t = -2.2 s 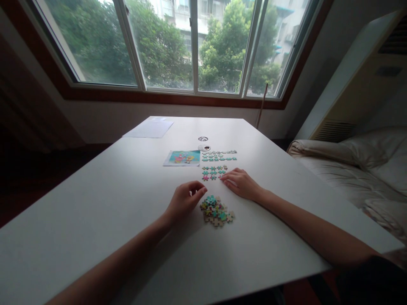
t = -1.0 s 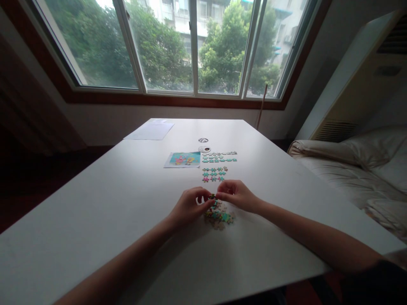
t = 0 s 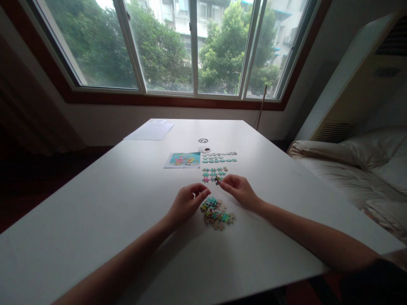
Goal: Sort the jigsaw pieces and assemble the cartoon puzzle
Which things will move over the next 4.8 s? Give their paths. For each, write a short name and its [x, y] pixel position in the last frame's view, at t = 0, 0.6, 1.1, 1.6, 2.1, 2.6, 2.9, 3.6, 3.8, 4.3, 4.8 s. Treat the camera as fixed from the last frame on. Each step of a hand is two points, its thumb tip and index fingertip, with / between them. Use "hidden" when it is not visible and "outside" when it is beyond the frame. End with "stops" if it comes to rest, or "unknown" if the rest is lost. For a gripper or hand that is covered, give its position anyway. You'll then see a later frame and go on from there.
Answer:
dark olive jigsaw piece: [218, 180] [224, 167] [241, 153] [238, 152] stops
pink jigsaw piece: hidden hidden hidden hidden hidden hidden hidden [215, 196] [214, 192] [224, 177] [232, 174]
right hand: [221, 184]/[221, 187] [226, 170]/[226, 173] [242, 155]/[244, 156] [239, 153]/[239, 152] [239, 151]/[238, 150] [223, 208]/[217, 202] [223, 205]/[220, 203] [220, 193]/[220, 196] [220, 191]/[221, 193] [227, 180]/[228, 183] [236, 174]/[237, 178]

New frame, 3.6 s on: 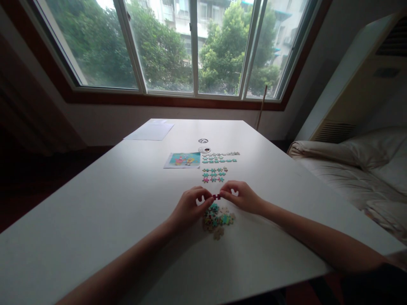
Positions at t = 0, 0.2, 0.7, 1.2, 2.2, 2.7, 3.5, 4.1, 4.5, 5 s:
pink jigsaw piece: [216, 197] [214, 193] [225, 178] [232, 175] [228, 180] stops
green jigsaw edge piece: [226, 219] [226, 219] [226, 219] [226, 219] [226, 219] [226, 219] [226, 219] [219, 205] [216, 197] [226, 176]
right hand: [220, 193]/[221, 197] [221, 191]/[221, 194] [228, 180]/[229, 184] [237, 174]/[238, 178] [229, 182]/[226, 179] [230, 181]/[227, 179] [232, 228]/[223, 216] [220, 206]/[223, 204] [220, 197]/[221, 199] [230, 176]/[230, 179]

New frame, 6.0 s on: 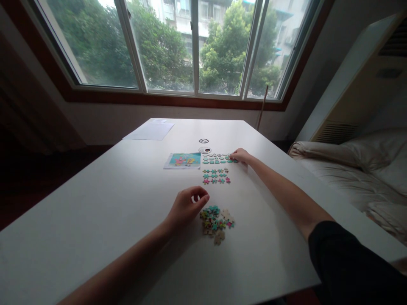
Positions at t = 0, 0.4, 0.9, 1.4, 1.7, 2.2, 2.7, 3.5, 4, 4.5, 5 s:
teal jigsaw piece: hidden hidden hidden hidden hidden [230, 215] [222, 207] [226, 191] [230, 183] [232, 176] [231, 174]
left hand: [208, 196]/[208, 200] [208, 196]/[208, 200] [208, 196]/[208, 200] [207, 192]/[207, 196] [208, 196]/[208, 199] [211, 202]/[213, 204] [217, 209]/[218, 210] [214, 201]/[213, 204] [211, 199]/[211, 203] stops
right hand: [230, 158]/[231, 160] [230, 158]/[232, 160] [231, 157]/[233, 159] [237, 228]/[230, 210] [234, 226]/[232, 218] [230, 219]/[230, 215] [228, 207]/[228, 209] [232, 191]/[233, 194] [235, 182]/[236, 186] [236, 174]/[237, 175] [235, 174]/[233, 174]

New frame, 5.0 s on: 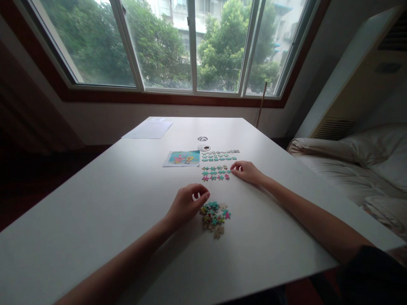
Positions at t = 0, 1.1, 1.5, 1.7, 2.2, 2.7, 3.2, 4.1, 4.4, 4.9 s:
teal jigsaw piece: hidden [218, 195] [216, 194] [214, 192] [221, 181] [229, 172] [239, 173] stops
right hand: [233, 171]/[232, 171] [223, 197]/[223, 199] [221, 204]/[221, 199] [221, 190]/[222, 191] [224, 181]/[226, 184] [233, 172]/[233, 174] [242, 172]/[242, 171] [234, 197]/[232, 192] [234, 221]/[227, 212] [234, 218]/[230, 208]

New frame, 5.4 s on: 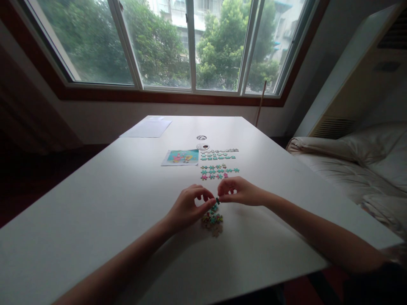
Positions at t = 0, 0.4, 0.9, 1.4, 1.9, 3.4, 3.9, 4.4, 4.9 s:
teal and pink jigsaw piece: [218, 200] [213, 192] [213, 192] [230, 174] [233, 176] stops
teal green jigsaw piece: hidden hidden hidden hidden hidden [216, 204] [216, 198] [220, 187] [223, 185]
left hand: [215, 201]/[214, 203] [209, 193]/[210, 197] [210, 195]/[210, 199] [205, 194]/[207, 197] [205, 195]/[207, 198] [211, 207]/[213, 206] [214, 198]/[214, 198] [208, 192]/[209, 193] [205, 194]/[206, 196]
right hand: [219, 202]/[221, 198] [219, 189]/[218, 192] [218, 193]/[221, 194] [233, 177]/[237, 180] [238, 176]/[238, 177] [224, 202]/[219, 202] [220, 199]/[219, 200] [226, 186]/[228, 190] [229, 184]/[231, 188]

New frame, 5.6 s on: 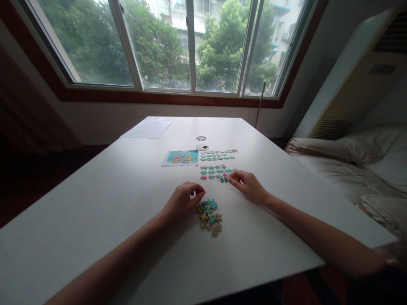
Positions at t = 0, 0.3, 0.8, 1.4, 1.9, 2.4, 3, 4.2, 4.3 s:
teal green jigsaw piece: [223, 180] [227, 178] [242, 173] [243, 175] [244, 171] stops
left hand: [202, 193]/[205, 195] [202, 193]/[204, 196] [202, 193]/[204, 196] [203, 193]/[204, 196] [203, 193]/[205, 196] [203, 194]/[205, 196] [202, 194]/[205, 196] [213, 203]/[214, 206] [214, 202]/[214, 205]
right hand: [229, 179]/[230, 183] [232, 177]/[232, 180] [245, 172]/[246, 175] [248, 173]/[245, 173] [248, 170]/[246, 169] [247, 169]/[244, 169] [218, 205]/[218, 198] [217, 198]/[213, 193] [216, 198]/[213, 191]

